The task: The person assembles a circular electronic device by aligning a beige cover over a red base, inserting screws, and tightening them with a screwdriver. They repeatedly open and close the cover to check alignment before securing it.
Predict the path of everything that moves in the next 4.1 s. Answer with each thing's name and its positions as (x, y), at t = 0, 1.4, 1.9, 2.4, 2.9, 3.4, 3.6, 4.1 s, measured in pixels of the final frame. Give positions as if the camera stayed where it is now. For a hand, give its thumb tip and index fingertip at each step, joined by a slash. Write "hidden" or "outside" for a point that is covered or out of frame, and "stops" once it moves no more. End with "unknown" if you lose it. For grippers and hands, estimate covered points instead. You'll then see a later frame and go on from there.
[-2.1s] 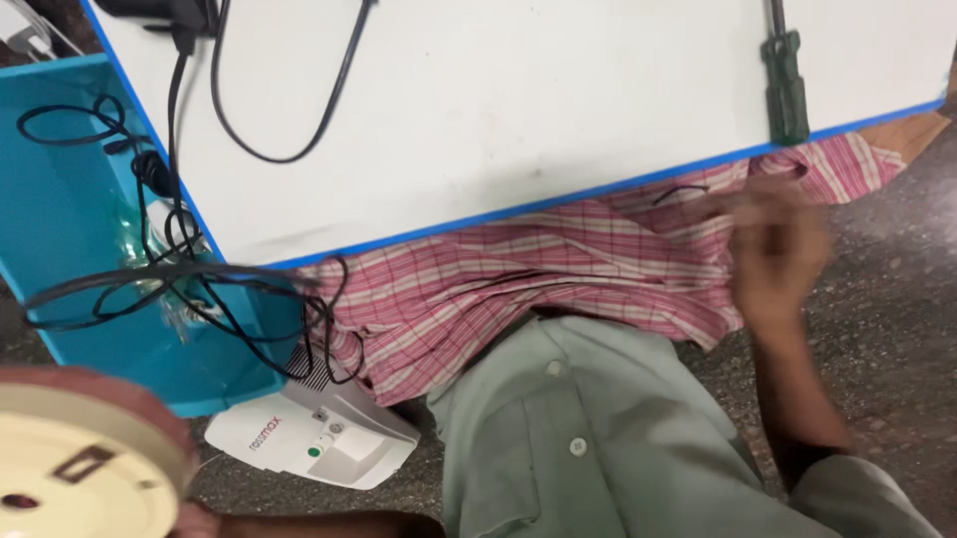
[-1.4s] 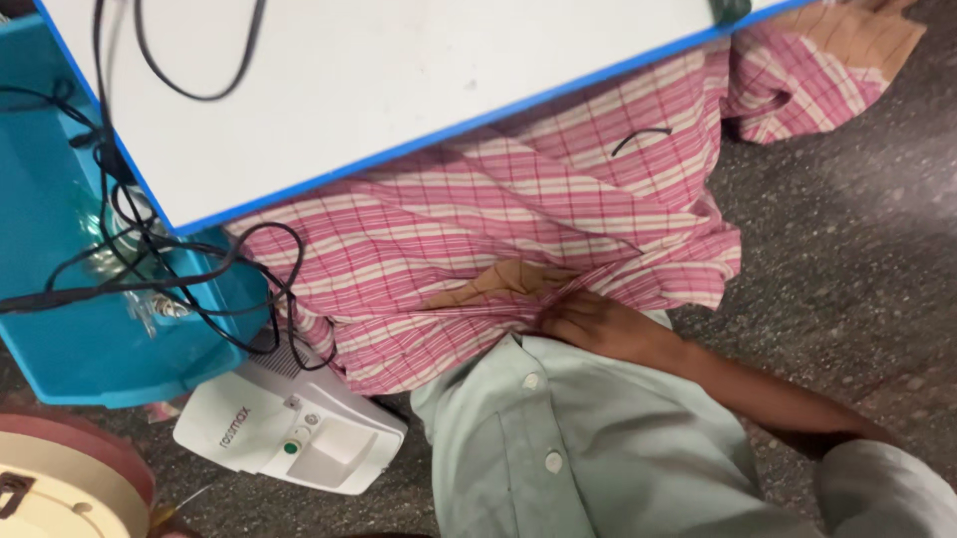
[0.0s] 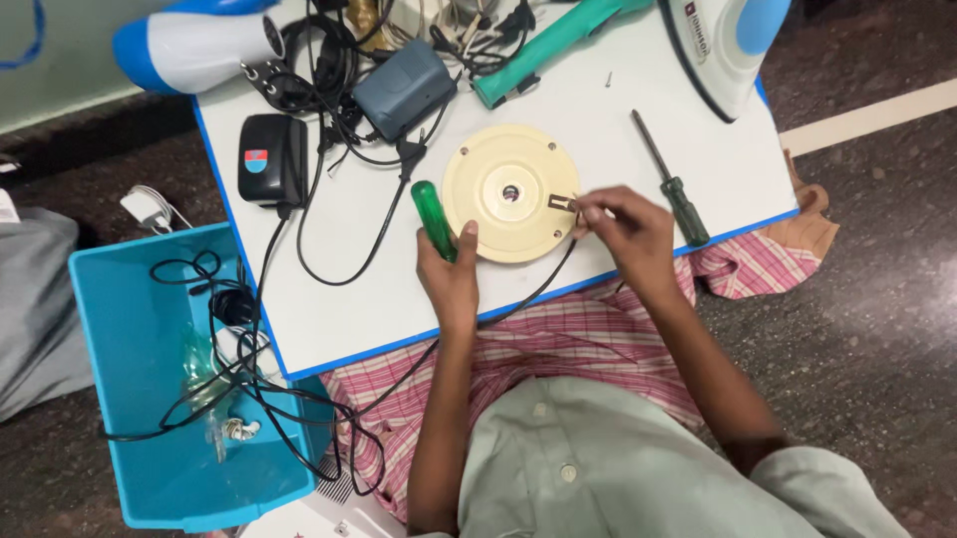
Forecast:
round beige and red cord reel: (510, 193) (498, 159) (516, 161) (516, 161) (510, 178) stops
green screwdriver with yellow shaft: (437, 224) (421, 236) (413, 252) (659, 291) (675, 228) (646, 224) (648, 224) (633, 230)
left hand: (474, 227)/(455, 237) (466, 240)/(445, 225) (450, 248)/(434, 238) (634, 266)/(640, 226) (551, 248)/(549, 224) (538, 248)/(547, 227) stops
right hand: (589, 214)/(584, 205) (552, 223)/(543, 213) (594, 192)/(582, 180) (660, 316)/(652, 261) (712, 243)/(705, 211) (665, 250)/(673, 209) (667, 248)/(673, 207) (634, 253)/(646, 214)

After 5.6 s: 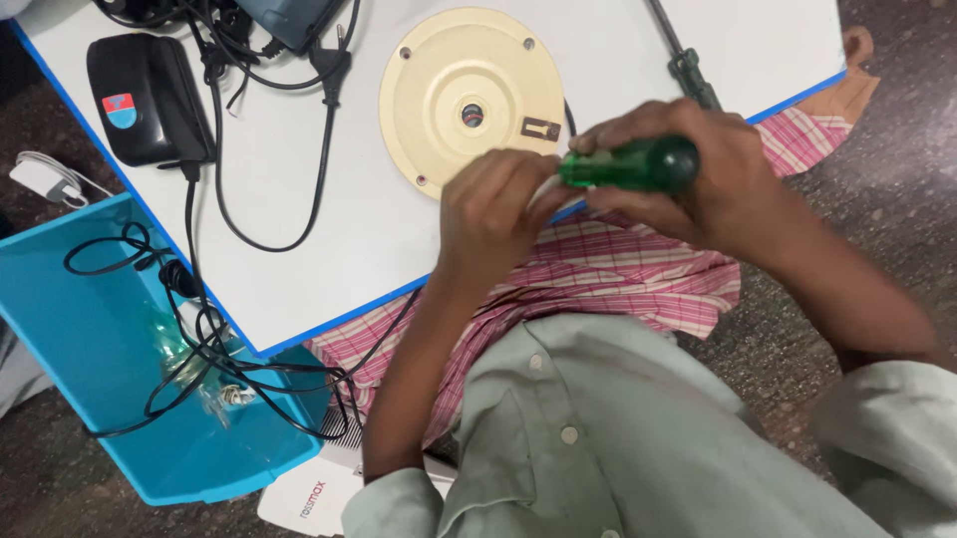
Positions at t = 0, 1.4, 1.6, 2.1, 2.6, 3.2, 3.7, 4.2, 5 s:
green screwdriver with yellow shaft: (613, 167) (587, 110) (556, 176) (563, 136) (563, 138) (566, 170) (580, 144) (586, 145) (584, 163)
left hand: (570, 183)/(553, 167) (557, 155)/(546, 121) (541, 163)/(550, 133) (543, 150)/(555, 111) (532, 147)/(539, 83) (535, 154)/(553, 95) (536, 158)/(557, 74) (549, 171)/(550, 85) (541, 186)/(540, 133)
right hand: (591, 209)/(622, 145) (595, 164)/(577, 124) (629, 180)/(537, 153) (637, 159)/(567, 118) (602, 193)/(566, 133) (586, 237)/(584, 148) (606, 190)/(649, 120) (597, 187)/(676, 133) (664, 189)/(614, 150)

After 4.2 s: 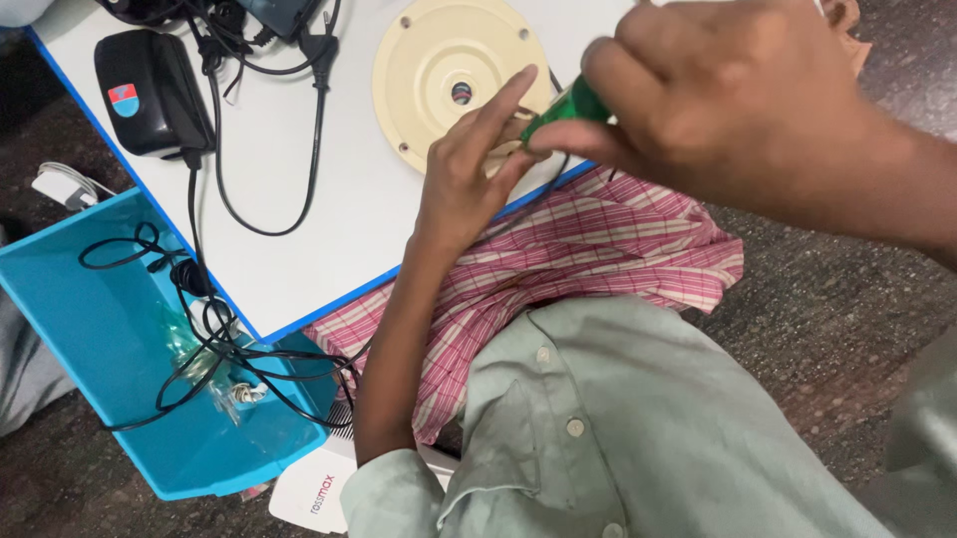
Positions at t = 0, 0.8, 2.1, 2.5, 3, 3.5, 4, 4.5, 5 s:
round beige and red cord reel: (461, 87) (464, 86) (446, 40) (453, 45) (445, 33) (452, 32) (485, 123) (469, 131) (468, 130)
green screwdriver with yellow shaft: (565, 111) (566, 130) (524, 66) (515, 127) (539, 78) (546, 92) (715, 111) (671, 196) (647, 220)
small metal screw: hidden (513, 150) (482, 104) (492, 94) (504, 81) (516, 67) stops
left hand: (539, 151)/(531, 64) (532, 165)/(525, 111) (485, 145)/(480, 92) (508, 148)/(494, 135) (490, 124)/(494, 99) (437, 86)/(395, 14) (405, 132)/(369, 110) (532, 184)/(489, 83) (536, 178)/(489, 82)
right hand: (580, 151)/(650, 90) (646, 149)/(593, 114) (555, 100)/(548, 24) (530, 181)/(545, 115) (594, 114)/(501, 94) (623, 104)/(592, 66) (697, 176)/(710, 122) (704, 221)/(704, 194) (690, 267)/(677, 230)

